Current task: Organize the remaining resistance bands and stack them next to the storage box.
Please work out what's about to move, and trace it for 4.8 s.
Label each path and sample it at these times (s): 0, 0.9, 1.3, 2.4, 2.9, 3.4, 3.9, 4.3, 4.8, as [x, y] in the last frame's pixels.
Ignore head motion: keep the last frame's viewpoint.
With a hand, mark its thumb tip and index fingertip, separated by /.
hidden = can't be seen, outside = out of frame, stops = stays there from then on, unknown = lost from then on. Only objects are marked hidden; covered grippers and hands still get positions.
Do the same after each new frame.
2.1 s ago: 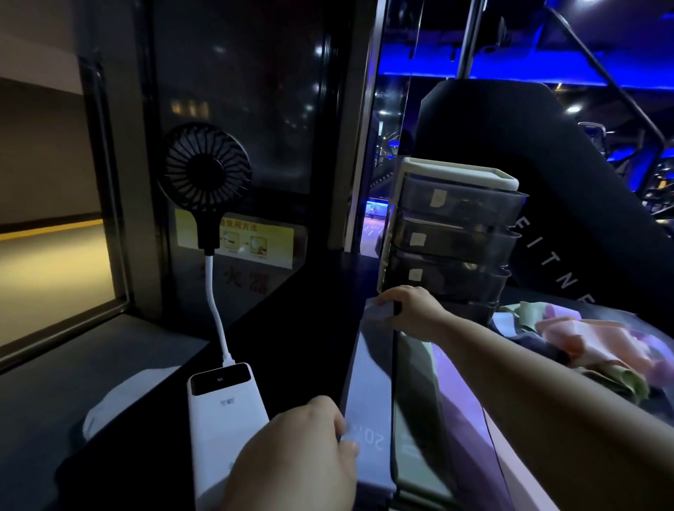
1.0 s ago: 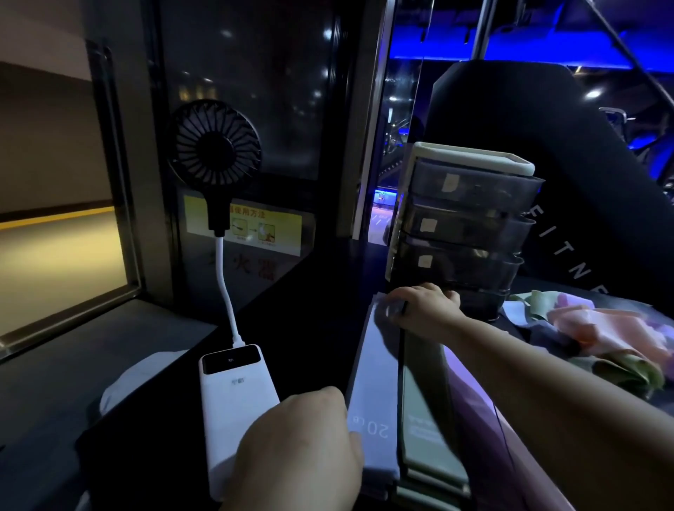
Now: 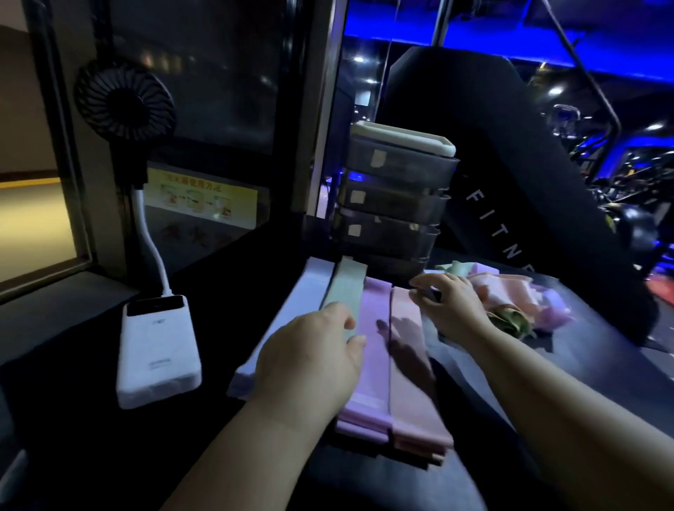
green resistance band: [508, 320] [517, 332] [549, 327] [567, 361] [559, 350] [538, 355] [581, 366] [594, 372] [609, 354]
left hand: [366, 324]/[353, 310] [505, 332]/[486, 316] [515, 297]/[511, 308] [548, 310]/[545, 299] [545, 296]/[546, 299] [513, 291]/[532, 295] [615, 355]/[589, 340] [612, 406]/[600, 380] [546, 369]/[540, 351]
right hand: [411, 293]/[410, 284] [529, 334]/[540, 339] [573, 321]/[573, 337] [578, 322]/[588, 328] [568, 335]/[538, 316] [535, 316]/[530, 333] [611, 289]/[583, 297] [645, 306]/[627, 306] outside

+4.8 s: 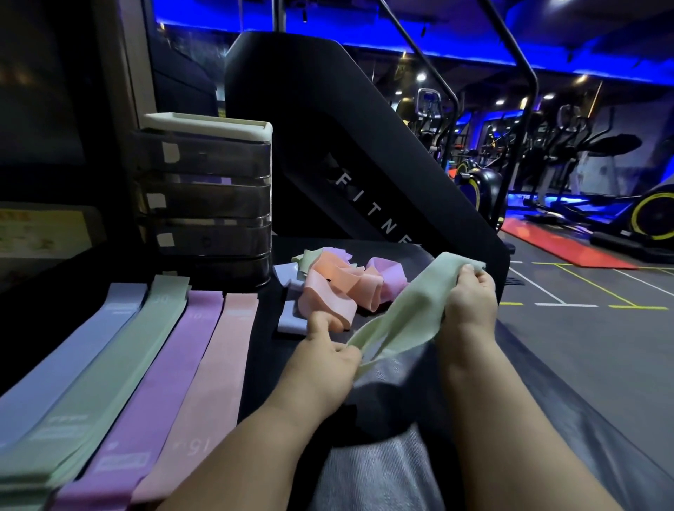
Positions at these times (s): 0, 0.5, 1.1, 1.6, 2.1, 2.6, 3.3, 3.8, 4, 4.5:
green resistance band: [411, 314] [413, 305] [418, 306] [415, 320] [357, 344] [243, 333] [163, 343] [167, 361] stops
left hand: [352, 348]/[348, 329] [360, 324]/[358, 319] [390, 361]/[370, 318] [367, 336]/[365, 328] [287, 381]/[281, 355] [101, 391]/[83, 391] outside [14, 420]/[4, 423] [12, 426]/[8, 426] [34, 457]/[54, 417]
right hand: [470, 265]/[459, 262] [479, 276]/[470, 270] [477, 280]/[471, 275] [458, 294]/[461, 276] [397, 299]/[403, 282] [279, 269]/[290, 244] [172, 275]/[175, 264] [184, 291]/[172, 283] [182, 295]/[170, 288] [181, 295]/[169, 276]

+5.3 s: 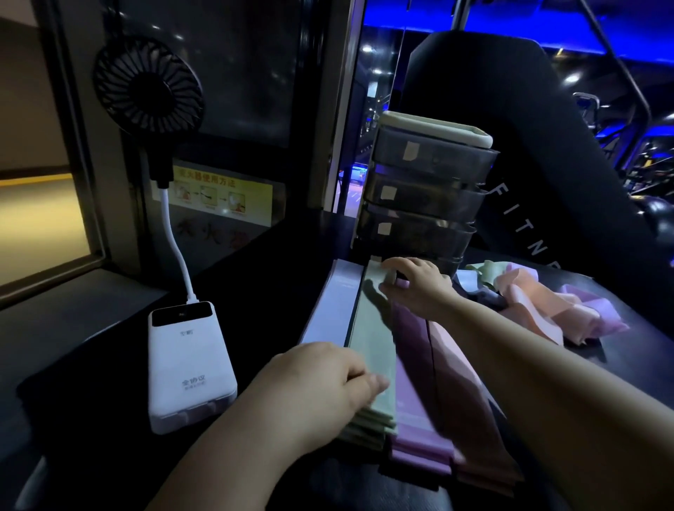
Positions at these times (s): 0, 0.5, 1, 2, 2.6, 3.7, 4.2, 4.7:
green resistance band: [373, 333] [344, 323] stops
pink resistance band: [533, 303] [533, 303] [537, 307] [488, 311] [519, 324] [616, 423] [602, 420] [600, 424]
tangled bunch of pastel resistance bands: [541, 302] [541, 302] [541, 302] [525, 294] [585, 294] outside outside outside
left hand: [393, 371]/[364, 388] [435, 371]/[415, 374] [595, 351]/[564, 331] [525, 266]/[478, 258] [569, 274]/[543, 299] outside/[640, 396] [649, 394]/[673, 414] [633, 376]/[641, 386]
right hand: [380, 283]/[381, 262] [471, 312]/[474, 295] [583, 350]/[586, 340] [550, 276]/[563, 270] [587, 276]/[583, 274] outside outside outside

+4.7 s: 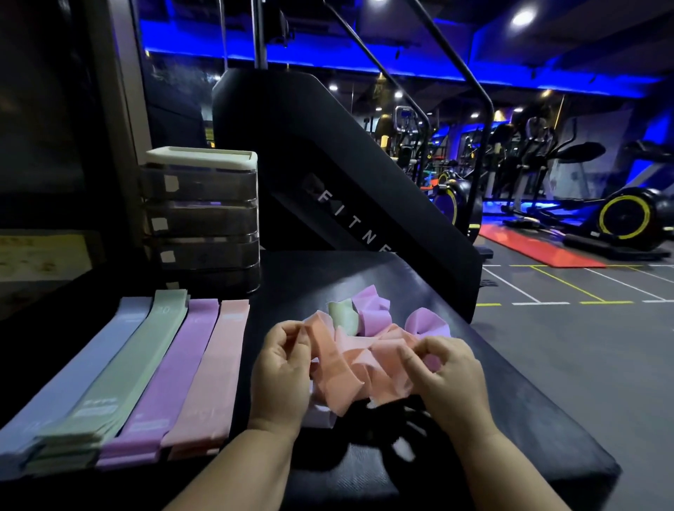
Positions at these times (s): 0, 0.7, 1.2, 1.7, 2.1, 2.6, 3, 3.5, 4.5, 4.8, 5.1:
pink resistance band: [353, 366] [381, 347] [408, 357] [400, 353] [419, 343] [391, 364] [388, 375] [394, 369] [408, 362] [412, 358] [411, 349]
left hand: [308, 326]/[312, 331] [362, 361]/[359, 340] [357, 357]/[357, 366] [349, 352]/[340, 331] [421, 395]/[399, 360] [372, 335]/[390, 325] [385, 316]/[382, 308] [383, 307]/[400, 311] [391, 329]/[406, 332] [423, 314]/[421, 315] [422, 330]/[422, 313]
right hand: [402, 349]/[411, 366] [389, 328]/[392, 334] [463, 310]/[454, 307] [459, 311]/[453, 313] [443, 308]/[437, 303] [436, 322]/[421, 325] [403, 331]/[420, 333] [406, 342]/[404, 355] [415, 323]/[422, 322] [423, 307]/[428, 313] [428, 300]/[429, 310]

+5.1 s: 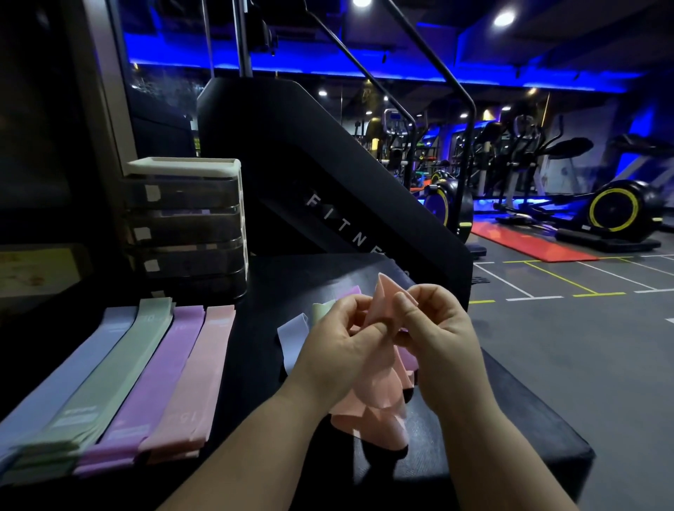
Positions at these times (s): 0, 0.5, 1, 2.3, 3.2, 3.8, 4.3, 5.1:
pink resistance band: [381, 342] [389, 322] [388, 315] [398, 321] [404, 333] [400, 334] [398, 325] [386, 338]
left hand: [390, 324]/[391, 308] [378, 351]/[385, 310] [372, 309]/[358, 309] [372, 364]/[360, 334] [338, 335]/[337, 350] [331, 374]/[327, 325] [301, 336]/[297, 338] [316, 321]/[305, 341]
right hand: [395, 294]/[397, 304] [427, 282]/[428, 292] [448, 281]/[444, 290] [435, 290]/[429, 286] [470, 299]/[471, 295] [477, 301]/[475, 299] [482, 302]/[482, 303] [488, 305]/[488, 311]

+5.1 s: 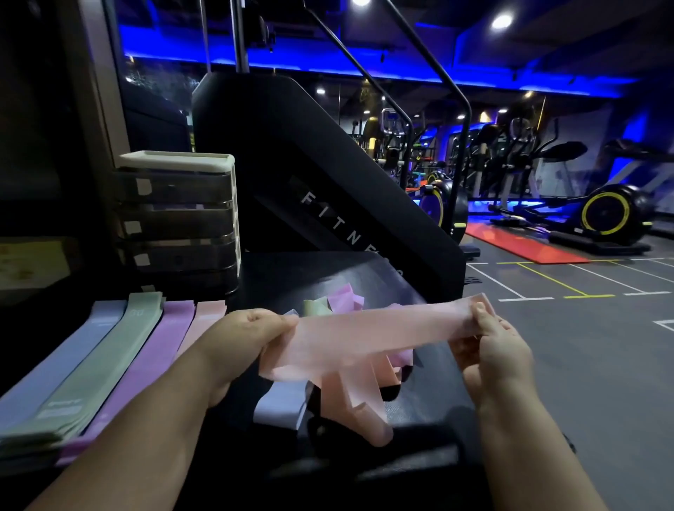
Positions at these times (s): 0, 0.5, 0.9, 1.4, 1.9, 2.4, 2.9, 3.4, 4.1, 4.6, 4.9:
pink resistance band: [374, 334] [371, 342] [357, 341] [352, 342] [341, 345] [303, 343] [227, 334] [190, 338] [192, 338] [195, 347] [191, 353]
left hand: [304, 317]/[292, 336] [287, 349]/[265, 363] [275, 349]/[256, 352] [247, 347]/[247, 350] [248, 334]/[243, 321] [186, 335]/[180, 334] [100, 371]/[100, 373] [87, 400]/[91, 380] [98, 379]/[92, 377] [120, 390]/[118, 378] [126, 387]/[109, 383]
right hand: [475, 303]/[475, 309] [471, 301]/[469, 306] [459, 303]/[453, 309] [454, 303]/[448, 325] [442, 310]/[442, 322] [409, 310]/[402, 318] [342, 290]/[332, 287] [270, 254]/[269, 269] [248, 248]/[256, 240] [240, 270]/[236, 266] [224, 283]/[221, 277]

